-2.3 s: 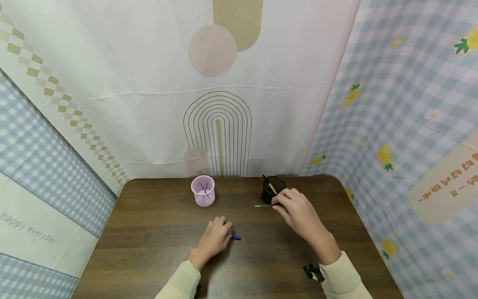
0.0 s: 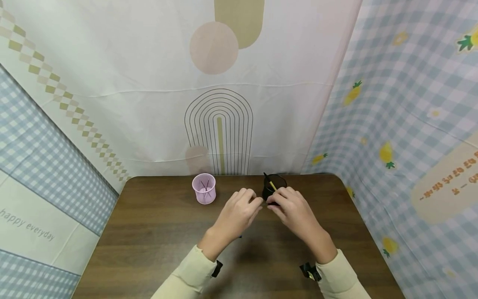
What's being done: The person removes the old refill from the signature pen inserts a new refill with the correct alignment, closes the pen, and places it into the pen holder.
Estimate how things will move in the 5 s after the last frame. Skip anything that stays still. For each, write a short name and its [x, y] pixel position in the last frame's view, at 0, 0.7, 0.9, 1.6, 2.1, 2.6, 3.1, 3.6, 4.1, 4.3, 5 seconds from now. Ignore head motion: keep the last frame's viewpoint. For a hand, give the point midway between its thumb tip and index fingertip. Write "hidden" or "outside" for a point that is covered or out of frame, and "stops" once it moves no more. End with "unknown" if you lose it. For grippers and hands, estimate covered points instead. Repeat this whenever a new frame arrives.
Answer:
thin pen refill: [265, 204] [265, 205] [265, 204] [263, 205] [261, 205] [260, 205] [259, 205] [256, 205] [253, 205] [251, 205] [244, 204]
left hand: [262, 204] [258, 203] [257, 203] [253, 203] [252, 203] [252, 203] [250, 203] [247, 204] [245, 205] [243, 205] [237, 201]

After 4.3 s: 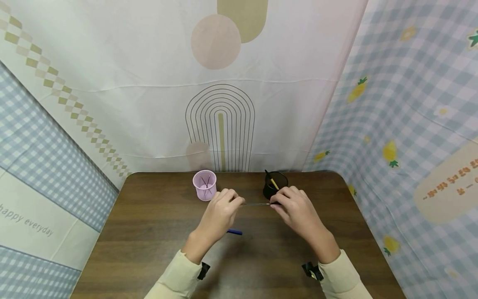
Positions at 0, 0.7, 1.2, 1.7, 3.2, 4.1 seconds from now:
thin pen refill: [253, 203] [246, 202] [242, 203] [241, 202] [239, 211] [238, 215]
left hand: [244, 203] [239, 199] [236, 199] [235, 200] [234, 211] [233, 214]

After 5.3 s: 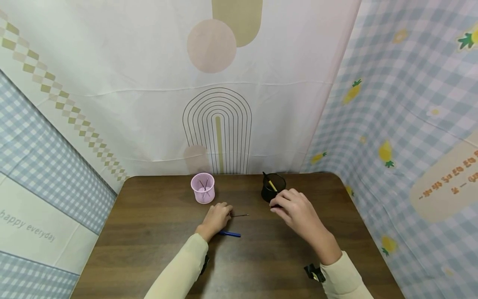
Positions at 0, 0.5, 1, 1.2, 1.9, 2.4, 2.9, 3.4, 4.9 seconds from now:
left hand: [233, 215] [232, 213] [232, 211] [232, 210] [231, 209] [229, 207] [224, 204] [213, 196] [207, 179]

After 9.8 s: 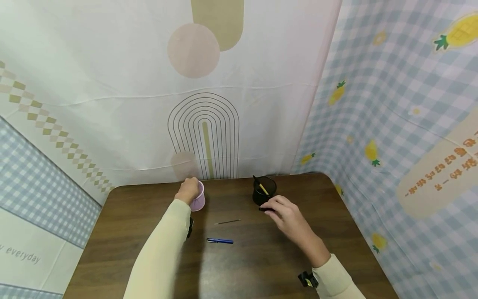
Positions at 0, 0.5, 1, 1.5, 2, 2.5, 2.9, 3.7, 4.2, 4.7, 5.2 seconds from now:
dark pen grip section: [266, 209] [266, 209] [268, 207] [269, 205] [272, 204] [272, 202] [273, 200] [271, 201] [268, 202] [263, 204] [262, 205]
thin pen refill: hidden [199, 193] [198, 188] [199, 183] [202, 179] [207, 180] [215, 181] [234, 197] [241, 202] [247, 204] [249, 205]
left hand: [199, 189] [199, 189] [197, 188] [201, 185] [206, 179] [210, 181] [217, 185] [233, 196] [240, 198] [243, 200] [245, 201]
right hand: [265, 211] [264, 211] [267, 209] [268, 207] [270, 206] [270, 204] [271, 202] [269, 202] [267, 204] [263, 205] [263, 206]

